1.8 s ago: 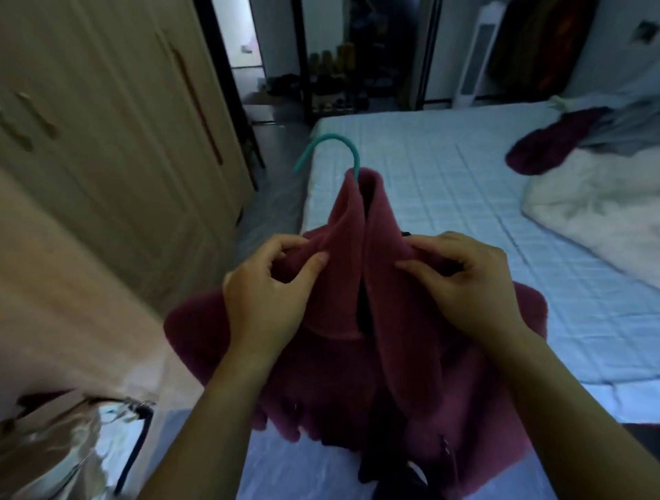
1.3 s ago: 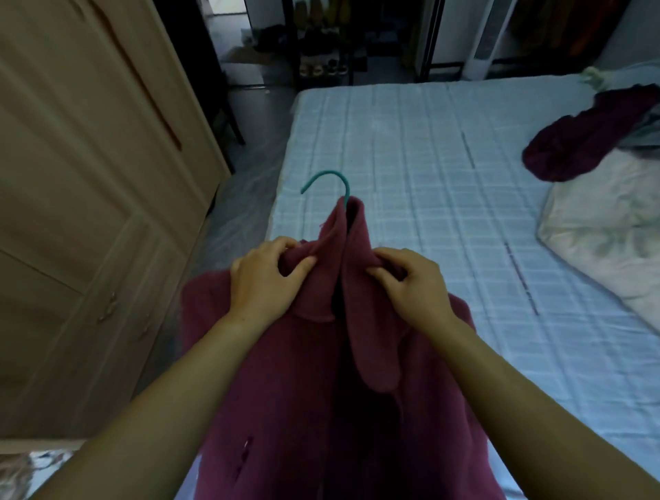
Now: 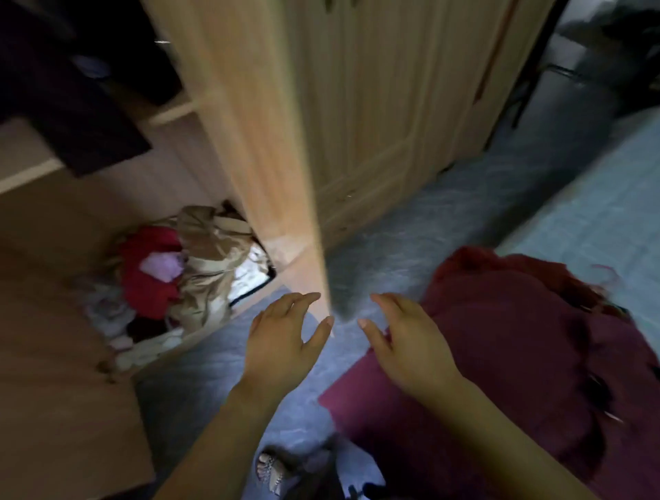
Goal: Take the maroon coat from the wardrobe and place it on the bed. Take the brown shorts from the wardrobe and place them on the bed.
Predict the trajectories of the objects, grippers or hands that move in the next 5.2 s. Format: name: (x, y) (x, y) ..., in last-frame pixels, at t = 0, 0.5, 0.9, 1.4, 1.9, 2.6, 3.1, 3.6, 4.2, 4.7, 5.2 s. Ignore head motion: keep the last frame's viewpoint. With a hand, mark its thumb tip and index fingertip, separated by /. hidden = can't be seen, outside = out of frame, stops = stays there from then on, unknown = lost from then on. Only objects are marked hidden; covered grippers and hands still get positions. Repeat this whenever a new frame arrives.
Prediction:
brown shorts on teal hanger: (72, 113) (72, 113) (72, 113) (72, 113) outside hidden outside outside outside outside (213, 393)
left hand: (331, 317)/(320, 295) outside outside unknown
right hand: (362, 317)/(371, 303) outside outside unknown

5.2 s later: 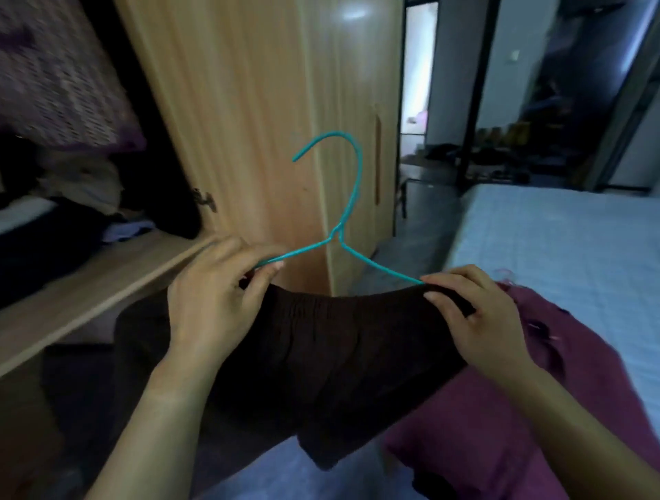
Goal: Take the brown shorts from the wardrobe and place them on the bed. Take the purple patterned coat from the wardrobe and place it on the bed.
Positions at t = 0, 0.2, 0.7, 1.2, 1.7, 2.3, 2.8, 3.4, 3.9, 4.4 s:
brown shorts on teal hanger: (325, 371) (434, 423) (570, 397) (541, 353) (523, 372) (496, 366) stops
left hand: (277, 258)/(283, 248) (443, 295)/(446, 284) (615, 251)/(610, 245) (552, 229)/(548, 230) (518, 270)/(508, 260) (535, 307)/(503, 305) (355, 374)/(328, 368) (34, 216)/(1, 202) outside outside
right hand: (431, 288)/(420, 278) (616, 357)/(593, 342) outside (659, 259)/(651, 257) (591, 281)/(586, 278) (571, 309)/(555, 311) (376, 362)/(374, 357) (65, 186)/(76, 174) outside outside

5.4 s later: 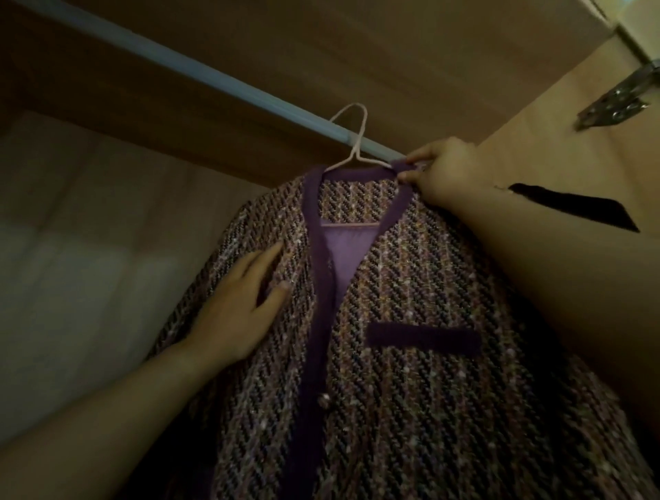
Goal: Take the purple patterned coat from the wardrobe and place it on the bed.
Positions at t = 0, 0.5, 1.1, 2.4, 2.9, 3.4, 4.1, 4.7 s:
purple patterned coat on pink hanger: (361, 361) (341, 371) outside hidden hidden hidden hidden hidden
left hand: (290, 278)/(283, 237) (277, 246)/(271, 210) (187, 423)/(195, 367) unknown
right hand: (397, 171)/(398, 163) (415, 161)/(415, 152) (414, 400)/(412, 363) unknown

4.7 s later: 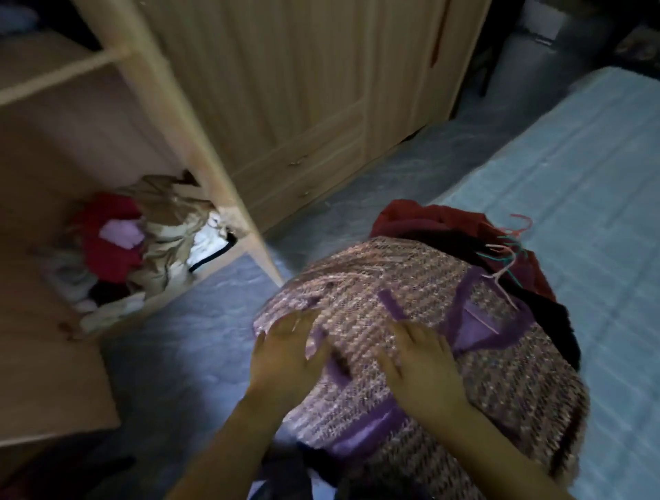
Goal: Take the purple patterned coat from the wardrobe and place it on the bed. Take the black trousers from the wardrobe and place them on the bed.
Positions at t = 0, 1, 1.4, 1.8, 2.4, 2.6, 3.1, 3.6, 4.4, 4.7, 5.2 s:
black drawstring trousers on purple hanger: hidden hidden hidden hidden outside outside outside outside outside outside (69, 398)
left hand: (329, 337)/(319, 311) outside outside outside unknown
right hand: (378, 349)/(387, 329) outside outside unknown

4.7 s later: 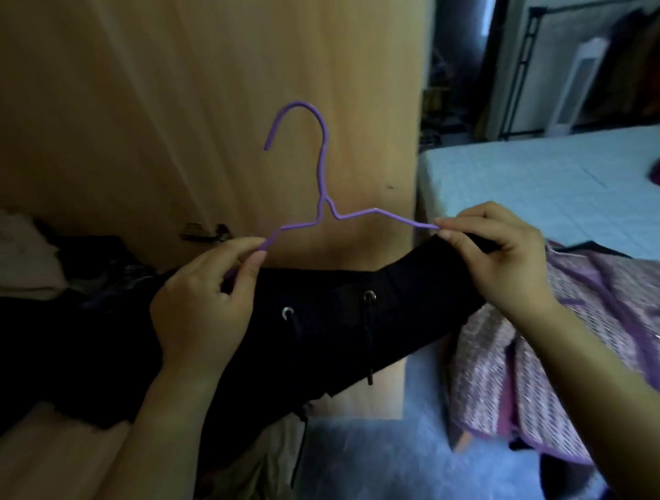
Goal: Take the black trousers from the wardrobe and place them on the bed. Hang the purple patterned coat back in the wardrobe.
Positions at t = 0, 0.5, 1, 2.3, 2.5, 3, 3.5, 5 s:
black drawstring trousers on purple hanger: (299, 340) (557, 412) outside outside outside outside outside outside
left hand: (256, 252)/(260, 242) outside outside outside outside outside outside (563, 255)/(544, 256)
right hand: (443, 228)/(437, 218) outside outside outside outside outside outside (609, 256)/(598, 249)

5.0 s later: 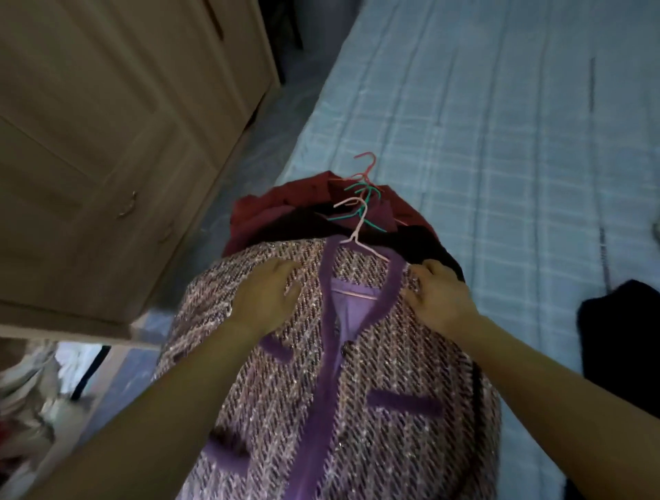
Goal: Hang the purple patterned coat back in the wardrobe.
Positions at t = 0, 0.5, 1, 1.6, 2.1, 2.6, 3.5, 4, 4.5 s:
brown shorts on teal hanger: (320, 227) (320, 227) (320, 227) (320, 227) (320, 227) (320, 227) (320, 227) (320, 227) (321, 288)
purple patterned coat on pink hanger: (335, 381) (331, 360) (332, 368) outside hidden outside (519, 411) (478, 387) (478, 387)
left hand: (300, 282)/(296, 267) (300, 259)/(294, 243) (308, 278)/(291, 266) (357, 394)/(336, 386) unknown
right hand: (406, 290)/(411, 267) (402, 287)/(410, 266) (404, 298)/(412, 274) (590, 468)/(592, 414) unknown

